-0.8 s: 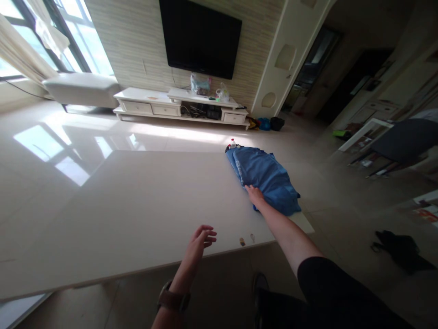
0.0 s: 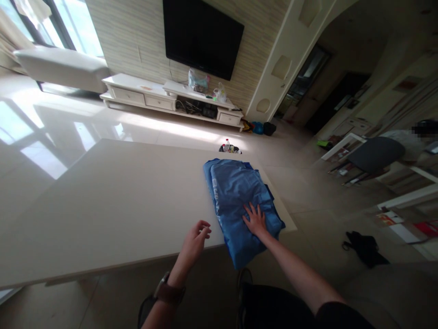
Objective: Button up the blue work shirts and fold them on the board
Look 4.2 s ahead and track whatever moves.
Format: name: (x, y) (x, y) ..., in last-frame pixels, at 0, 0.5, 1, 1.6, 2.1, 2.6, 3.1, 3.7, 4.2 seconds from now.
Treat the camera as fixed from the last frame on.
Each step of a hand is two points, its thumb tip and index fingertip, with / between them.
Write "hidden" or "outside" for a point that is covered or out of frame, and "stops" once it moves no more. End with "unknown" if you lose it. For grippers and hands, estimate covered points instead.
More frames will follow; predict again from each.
stack of blue work shirts: (241, 204) (232, 197) (195, 193) (119, 194) (109, 190) stops
blue work shirt with yellow stripe: (242, 199) (233, 193) (195, 188) (119, 190) (108, 192) (92, 195) (28, 259) outside outside
left hand: (210, 228)/(211, 228) (222, 236)/(224, 237) (215, 236)/(220, 233) (147, 220)/(153, 219) (154, 219)/(157, 218) (148, 223)/(152, 224) (200, 230)/(171, 221) unknown
right hand: (245, 216)/(245, 205) (229, 207)/(230, 198) (189, 200)/(193, 190) (112, 195)/(125, 187) unknown

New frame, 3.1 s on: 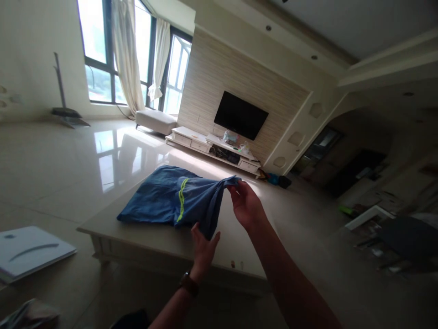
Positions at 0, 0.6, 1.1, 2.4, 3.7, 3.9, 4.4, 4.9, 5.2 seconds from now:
blue work shirt with yellow stripe: (195, 199) (278, 309) outside outside (225, 228) stops
left hand: (219, 232)/(203, 221) (204, 219)/(202, 210) (205, 302)/(205, 284) outside/(167, 311) (191, 268)/(200, 248) (204, 270)/(210, 253) (216, 266)/(215, 262) (226, 272)/(226, 277) (218, 262)/(218, 265)
right hand: (237, 180)/(239, 181) (389, 228)/(393, 230) outside outside (241, 288)/(238, 266) (230, 277)/(227, 257) (222, 265)/(221, 261) (222, 268)/(222, 266) (225, 260)/(224, 263)

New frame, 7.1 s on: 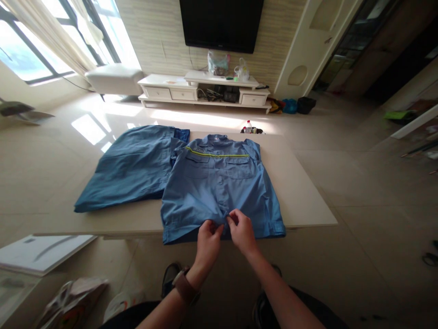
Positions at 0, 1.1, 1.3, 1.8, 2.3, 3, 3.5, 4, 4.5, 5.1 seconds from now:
blue work shirt with yellow stripe: (220, 187) (220, 190) (221, 190) (221, 190) (221, 192) (220, 191) (219, 190) (220, 191) (222, 194) (223, 198)
left hand: (224, 224)/(219, 228) (224, 226)/(218, 222) (222, 225)/(223, 222) (218, 222)/(225, 219) (219, 222)/(226, 220) (221, 223)/(224, 229) (222, 219)/(226, 223) (225, 223)/(231, 228) (224, 239)/(226, 241) (220, 245)/(219, 245)

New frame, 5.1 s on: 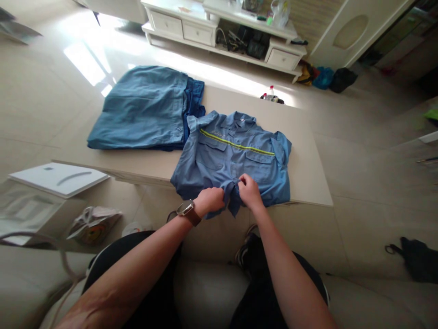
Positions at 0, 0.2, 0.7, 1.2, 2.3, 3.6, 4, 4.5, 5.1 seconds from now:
blue work shirt with yellow stripe: (233, 163) (233, 163) (232, 166) (232, 166) (232, 167) (230, 173) stops
left hand: (223, 202)/(222, 202) (232, 191)/(227, 187) (226, 181)/(231, 180) (226, 181)/(230, 184) (230, 187)/(236, 187) (229, 185)/(226, 182) (227, 187)/(227, 185) (227, 183)/(229, 182) (228, 183)/(232, 182)
right hand: (240, 183)/(239, 185) (240, 182)/(237, 181) (235, 181)/(234, 184) (232, 181)/(231, 184) (238, 182)/(237, 181) (233, 180)/(237, 177) (227, 186)/(233, 178) (234, 180)/(236, 184) (237, 180)/(239, 183)

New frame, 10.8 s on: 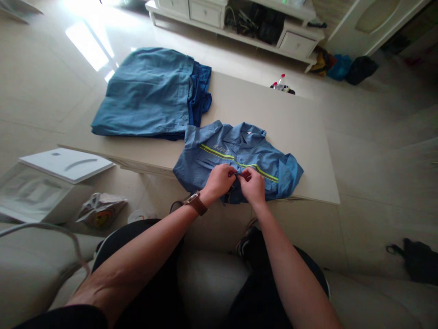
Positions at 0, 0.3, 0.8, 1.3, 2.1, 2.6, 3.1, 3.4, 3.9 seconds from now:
blue work shirt with yellow stripe: (237, 164) (239, 165) (239, 167) (236, 170) (239, 172) (242, 174) (248, 177) (247, 179) (262, 192)
left hand: (232, 177)/(238, 175) (231, 175)/(235, 172) (232, 186)/(235, 172) (231, 171)/(231, 169) (235, 173)/(238, 174) (237, 181)/(242, 181) (218, 171)/(219, 154) (210, 163)/(211, 151) (188, 164)/(188, 164)
right hand: (239, 176)/(241, 178) (249, 172)/(251, 172) (247, 169)/(249, 171) (246, 167)/(248, 168) (241, 168)/(243, 172) (247, 168)/(248, 171) (263, 177)/(268, 169) (271, 177)/(278, 173) (340, 183)/(337, 193)

